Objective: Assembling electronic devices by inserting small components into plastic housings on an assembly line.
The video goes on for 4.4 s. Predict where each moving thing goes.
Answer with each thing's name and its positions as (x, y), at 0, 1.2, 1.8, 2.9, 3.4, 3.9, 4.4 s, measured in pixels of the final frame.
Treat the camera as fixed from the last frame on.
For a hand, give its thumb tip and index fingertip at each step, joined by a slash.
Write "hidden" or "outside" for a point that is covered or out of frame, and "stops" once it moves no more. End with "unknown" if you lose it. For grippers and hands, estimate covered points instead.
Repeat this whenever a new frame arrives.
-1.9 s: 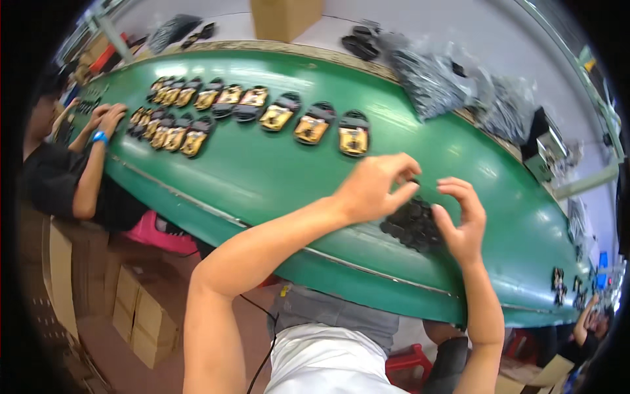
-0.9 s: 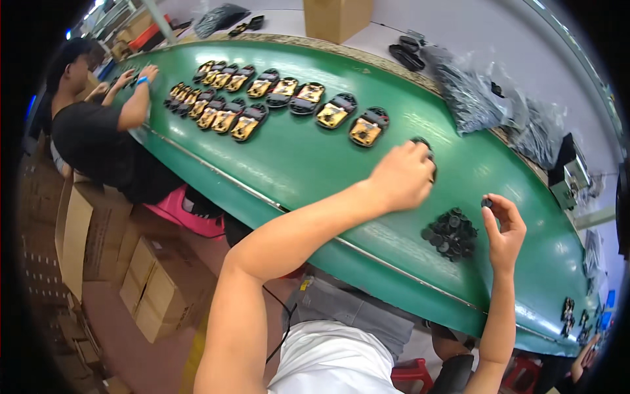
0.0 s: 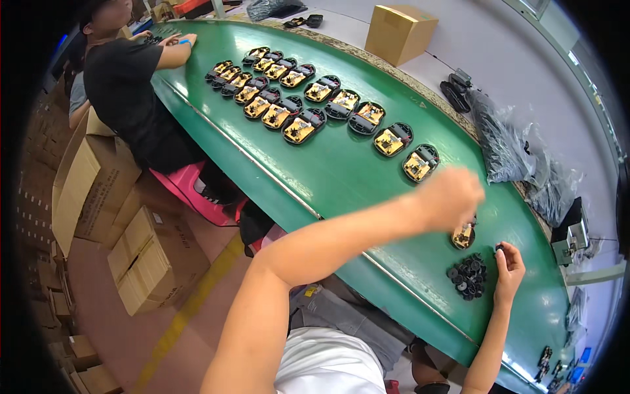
black mouse base with circuit board: (366, 118) (373, 124) (377, 125) (383, 127) (379, 130) (378, 132) (383, 132)
black scroll wheel: (499, 247) (501, 249) (501, 249) (500, 247) (499, 248) (499, 247) (489, 234)
left hand: (467, 208)/(469, 200) (362, 120)/(362, 114) (370, 118)/(371, 110) (365, 124)/(383, 121) (369, 125)/(384, 121) (373, 117)/(376, 117) (461, 222)/(469, 209)
right hand: (499, 251)/(502, 243) (503, 254)/(505, 245) (501, 253)/(504, 245) (497, 251)/(500, 244) (496, 253)/(499, 245) (496, 252)/(500, 243) (487, 241)/(493, 229)

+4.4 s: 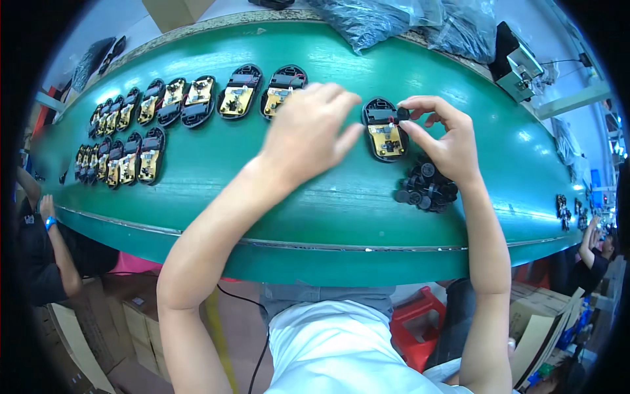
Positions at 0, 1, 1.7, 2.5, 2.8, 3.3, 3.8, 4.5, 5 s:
black mouse base with circuit board: (384, 129) (363, 128) (381, 149) (381, 158) (380, 158) (383, 161) (387, 159) (393, 165) (380, 164)
black scroll wheel: (403, 114) (411, 120) (386, 122) (383, 131) (381, 128) (382, 128) (387, 130) (390, 134) hidden
left hand: (353, 124)/(354, 102) (352, 116)/(358, 99) (373, 133)/(370, 117) (372, 134)/(369, 121) (371, 132)/(365, 120) (376, 134)/(373, 118) (377, 137)/(379, 120) (375, 165)/(391, 153) (286, 76)/(291, 55)
right hand: (405, 124)/(405, 106) (411, 131)/(411, 112) (391, 130)/(390, 113) (388, 136)/(389, 120) (388, 133)/(388, 119) (390, 133)/(384, 119) (401, 128)/(400, 116) (417, 203)/(418, 188) (392, 134)/(390, 117)

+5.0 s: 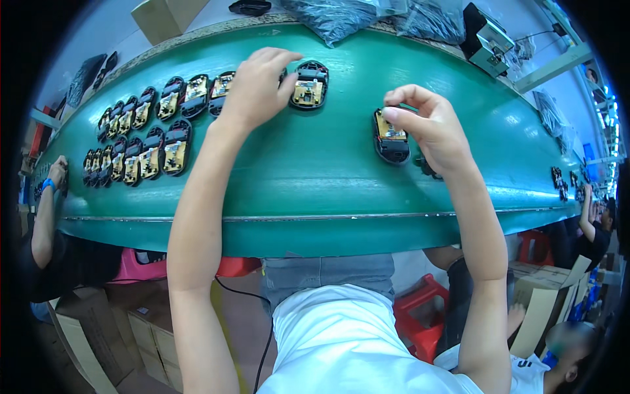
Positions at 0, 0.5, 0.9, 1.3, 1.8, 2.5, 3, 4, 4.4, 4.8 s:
black mouse base with circuit board: (309, 85) (326, 113) (332, 122) (330, 132) (331, 142) (328, 143) (328, 147) (324, 144) (322, 150) (324, 149)
black scroll wheel: hidden (366, 90) (365, 109) (356, 110) (354, 109) (343, 111) (332, 123) hidden hidden hidden
left hand: (294, 74)/(297, 56) (303, 97)/(323, 79) (323, 134)/(327, 105) (322, 121)/(320, 116) (343, 117)/(337, 112) (324, 114)/(321, 99) (322, 130)/(319, 120) (326, 129)/(334, 112) (324, 133)/(337, 119) (325, 134)/(339, 120)
right hand: (387, 114)/(384, 102) (362, 96)/(361, 87) (368, 116)/(365, 99) (358, 120)/(356, 105) (347, 112)/(353, 96) (344, 120)/(346, 102) (337, 132)/(341, 121) (321, 155)/(331, 139) (329, 146)/(333, 139) (356, 165)/(334, 150)

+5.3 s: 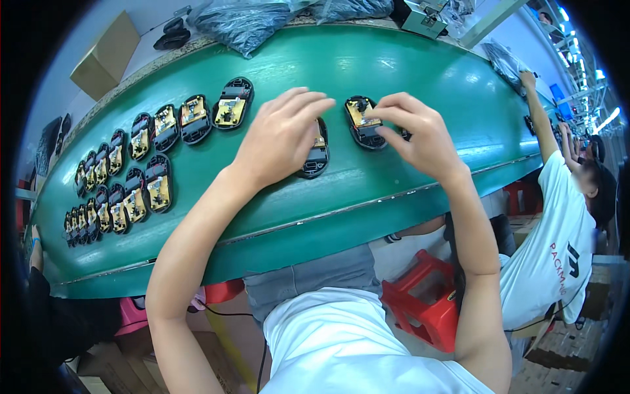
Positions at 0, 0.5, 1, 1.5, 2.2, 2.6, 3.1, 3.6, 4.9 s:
black mouse base with circuit board: (232, 103) (232, 103) (232, 103) (236, 124) (242, 158) (247, 158) (256, 144) (260, 149) (258, 156)
black scroll wheel: hidden hidden hidden hidden (303, 94) (258, 119) (266, 111) (273, 121) (265, 129)
left hand: (308, 123)/(327, 96) (332, 133)/(360, 115) (331, 134)/(360, 117) (259, 95)/(272, 76) (231, 125)/(235, 102) (239, 152)/(241, 129) (237, 166)/(230, 154) (266, 165)/(255, 143) (258, 137)/(255, 127)
right hand: (383, 124)/(375, 109) (374, 128)/(371, 121) (384, 138)/(367, 120) (412, 146)/(406, 129) (299, 103)/(299, 87) (257, 130)/(256, 112) (264, 121)/(261, 101) (274, 128)/(273, 110) (270, 134)/(271, 121)

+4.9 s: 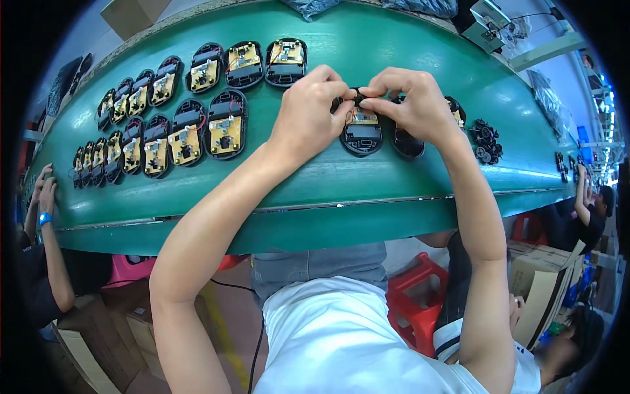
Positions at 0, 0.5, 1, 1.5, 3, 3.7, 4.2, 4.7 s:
black mouse base with circuit board: (361, 123) (379, 124) stops
black mouse base with circuit board: (285, 63) (285, 63) (291, 65) (312, 97) (309, 99) (312, 102) (318, 94) (318, 94)
black scroll wheel: (358, 98) (390, 99) stops
black scroll wheel: hidden hidden hidden (490, 156) (307, 68) (314, 72) (319, 75) (319, 75)
left hand: (350, 103)/(348, 93) (345, 96)/(350, 86) (297, 94)/(296, 83) (324, 92)/(310, 88) (303, 82)/(299, 74) (302, 83)/(299, 79) (234, 86)/(245, 69) (146, 113)/(150, 98)
right hand: (366, 104)/(367, 92) (436, 115)/(434, 95) (479, 153)/(480, 147) (495, 165)/(494, 154) (317, 73)/(316, 61) (314, 82)/(315, 71) (494, 73)/(493, 70) (499, 77)/(501, 82)

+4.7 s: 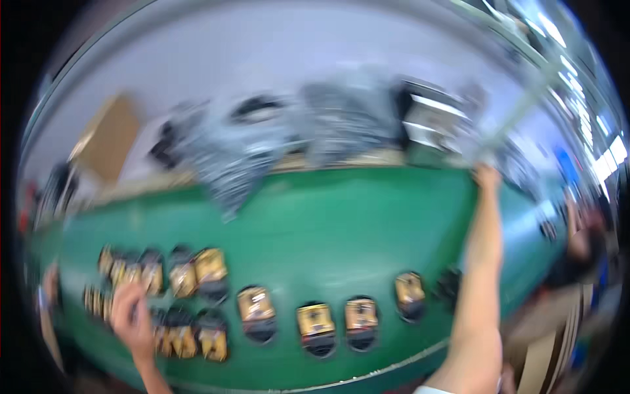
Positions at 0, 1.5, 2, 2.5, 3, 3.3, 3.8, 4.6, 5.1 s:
pile of black scroll wheels: (448, 288) (448, 288) (448, 288) (448, 288) (448, 288) (456, 273) (302, 238) (254, 251) (258, 261)
left hand: (140, 301)/(140, 291) (230, 241)/(226, 233) (224, 240)/(220, 231) (216, 243)/(212, 235) (210, 249)/(211, 235) (166, 261)/(170, 245) (161, 276)/(160, 261) (183, 273)/(183, 258) (180, 250)/(181, 237)
right hand: (472, 163)/(476, 166) (233, 245)/(229, 232) (229, 241)/(230, 226) (226, 258)/(229, 236) (451, 287)/(485, 246) (440, 271)/(454, 230) (300, 245)/(283, 210) (254, 246)/(243, 230) (230, 235)/(230, 217)

